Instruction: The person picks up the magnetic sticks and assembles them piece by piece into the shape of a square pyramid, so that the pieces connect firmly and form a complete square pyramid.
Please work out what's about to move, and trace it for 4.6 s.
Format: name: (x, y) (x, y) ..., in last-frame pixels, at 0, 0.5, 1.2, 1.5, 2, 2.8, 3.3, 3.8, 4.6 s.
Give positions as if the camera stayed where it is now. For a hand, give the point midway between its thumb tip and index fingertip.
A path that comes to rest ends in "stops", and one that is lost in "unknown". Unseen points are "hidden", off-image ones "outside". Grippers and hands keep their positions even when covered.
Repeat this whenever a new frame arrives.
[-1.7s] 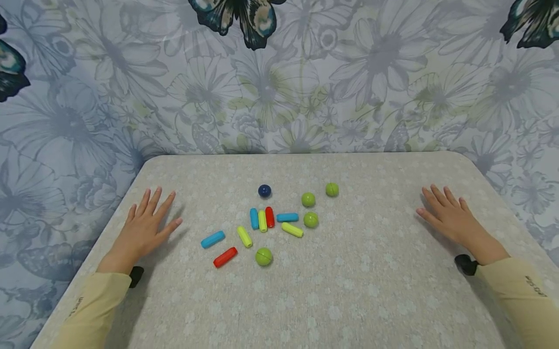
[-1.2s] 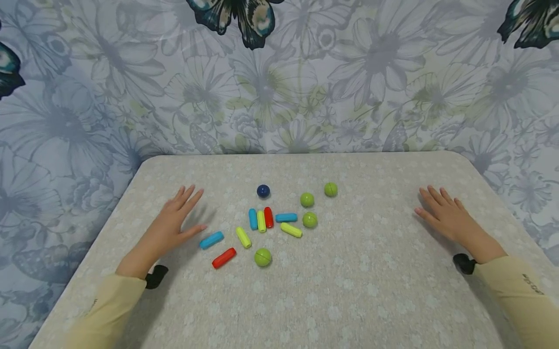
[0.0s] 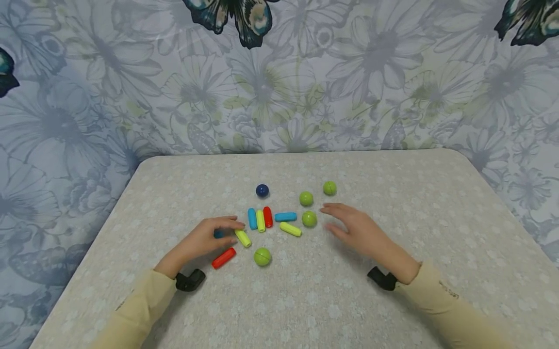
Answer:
green magnetic ball: (263, 257) (263, 257) (265, 257) (266, 256) (289, 252) (323, 237) (323, 237) (323, 242) (321, 246)
yellow-green magnetic stick: (243, 238) (243, 237) (243, 236) (243, 236) (244, 237) (244, 233) (285, 242) (297, 250) (301, 248)
right hand: (317, 218) (255, 254) (257, 258) (255, 258) (279, 252) (315, 236) (315, 237) (314, 242) (311, 246)

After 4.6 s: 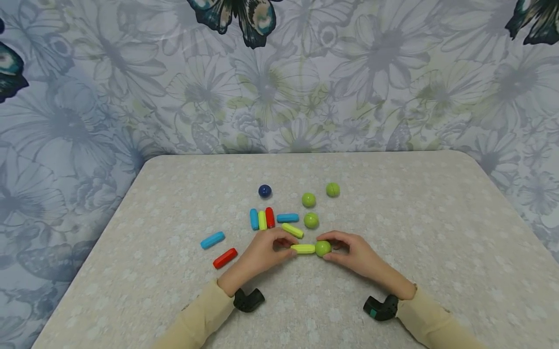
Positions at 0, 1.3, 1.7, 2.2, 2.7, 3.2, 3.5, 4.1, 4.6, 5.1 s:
green magnetic ball: (323, 248) hidden (324, 247) (325, 246) (319, 271) (306, 286) stops
green magnetic ball: (312, 221) (311, 216) (286, 232) (285, 246) (286, 243) (303, 242) stops
yellow-green magnetic stick: (303, 249) hidden (304, 248) (305, 246) (302, 257) (304, 262) stops
yellow-green magnetic stick: (293, 230) (293, 230) (293, 230) (293, 230) (293, 230) (293, 230) (293, 230) (295, 230) (284, 237) (285, 240)
left hand: (290, 246) (306, 217) (283, 232) (279, 246) (279, 242) (294, 238) (290, 233) (286, 231) (275, 238) (275, 241)

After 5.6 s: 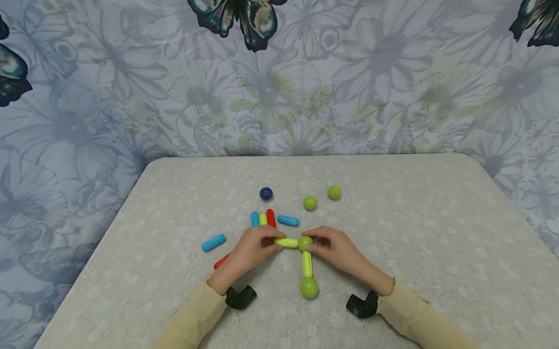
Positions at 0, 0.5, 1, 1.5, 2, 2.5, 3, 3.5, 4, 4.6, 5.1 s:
green magnetic ball: (309, 288) (317, 279) (324, 277) (324, 276) (329, 276) (333, 277) (335, 281) (298, 268) (289, 266) (289, 266) (288, 271)
green magnetic ball: (306, 244) (314, 237) (320, 235) (320, 235) (322, 235) (324, 235) (351, 242) (339, 260) (331, 264) stops
green magnetic ball: (310, 203) (310, 203) (311, 203) (295, 207) (283, 238) (288, 239) (316, 226) (327, 224) (326, 226) stops
yellow-green magnetic stick: (307, 265) (315, 256) (322, 254) (322, 253) (326, 254) (329, 255) (343, 260) (318, 264) (310, 265) stops
yellow-green magnetic stick: (286, 242) (296, 237) (302, 234) (301, 234) (303, 236) (306, 238) (332, 234) (332, 241) (328, 244) stops
left hand: (277, 243) (282, 225) (305, 199) (291, 205) (278, 237) (280, 237) (282, 241) (292, 261) (285, 262) (262, 223) (261, 221)
right hand: (297, 241) (306, 234) (312, 232) (312, 232) (314, 232) (317, 233) (342, 243) (330, 263) (324, 268) stops

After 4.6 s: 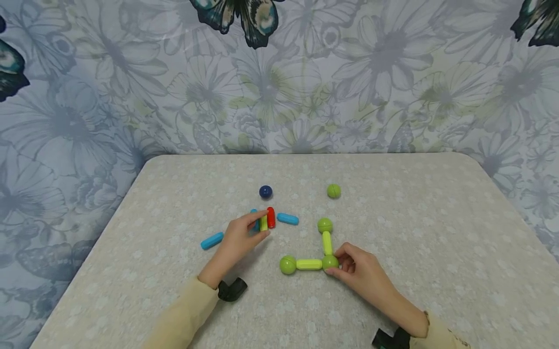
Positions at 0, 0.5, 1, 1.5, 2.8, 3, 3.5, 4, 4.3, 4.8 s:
green magnetic ball: (334, 191) (334, 191) (334, 191) (334, 191) (334, 191) (334, 191) (334, 191) (334, 191) (333, 192) (309, 181)
yellow-green magnetic stick: (264, 223) (264, 221) (261, 220) (260, 219) (301, 230) stops
blue magnetic stick: (255, 219) (250, 209) (247, 209) hidden (243, 219) stops
left hand: (261, 221) (261, 220) (257, 220) (255, 220) (293, 230) (292, 230) (291, 223) (327, 183) (329, 190) (305, 183)
right hand: (323, 267) (322, 270) (322, 270) (321, 267) (320, 269) (323, 254) (311, 227) stops

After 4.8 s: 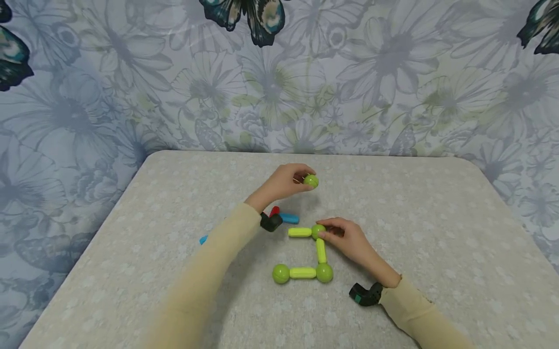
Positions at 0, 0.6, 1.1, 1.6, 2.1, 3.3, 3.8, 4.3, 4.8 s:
green magnetic ball: (311, 181) (280, 230) (282, 232) stops
blue magnetic stick: (204, 239) (204, 239) (204, 239) (210, 236) (215, 233) (282, 252) (283, 254) (286, 250) (286, 250)
left hand: (306, 183) (275, 228) (277, 231) (243, 211) (216, 232) (273, 244) (274, 247) (270, 245) (226, 250)

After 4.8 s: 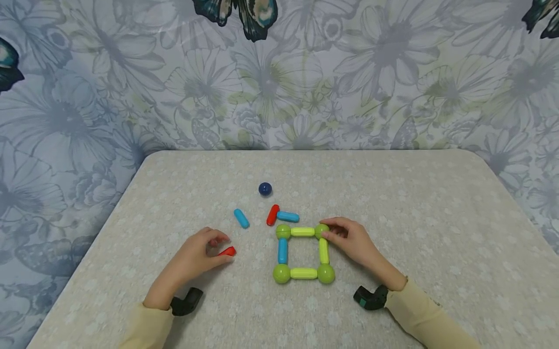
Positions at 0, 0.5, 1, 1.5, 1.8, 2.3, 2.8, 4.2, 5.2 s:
green magnetic ball: (282, 273) (282, 273) (282, 273) (282, 273) (282, 273) (282, 273) (281, 275) (332, 271) (332, 271)
green magnetic ball: (326, 273) (326, 273) (326, 273) (326, 273) (326, 273) (326, 273) (326, 272) (326, 227) (325, 229)
green magnetic ball: (322, 232) (322, 232) (322, 231) (322, 231) (322, 231) (322, 231) (321, 231) (287, 229) (287, 229)
green magnetic ball: (283, 232) (283, 232) (283, 232) (283, 232) (283, 232) (283, 232) (282, 232) (289, 269) (288, 269)
yellow-green magnetic stick: (304, 273) (304, 273) (304, 273) (304, 273) (304, 273) (304, 273) (303, 272) (329, 245) (329, 245)
yellow-green magnetic stick: (324, 251) (324, 251) (324, 251) (324, 251) (324, 251) (324, 251) (322, 250) (307, 228) (307, 228)
yellow-green magnetic stick: (303, 232) (303, 232) (303, 232) (303, 232) (303, 232) (303, 232) (301, 231) (287, 247) (287, 247)
blue magnetic stick: (283, 251) (283, 251) (283, 251) (283, 251) (283, 251) (283, 251) (283, 249) (310, 269) (310, 269)
red magnetic stick: (225, 254) (224, 245) (250, 246) (280, 262) (281, 264) (280, 264) (281, 265) (333, 260) (333, 260)
left hand: (224, 250) (222, 248) (246, 249) (275, 265) (275, 266) (276, 227) (279, 231) (275, 262) (242, 226)
right hand: (313, 229) (314, 229) (314, 229) (314, 229) (314, 229) (320, 233) (313, 264) (320, 226) (320, 227)

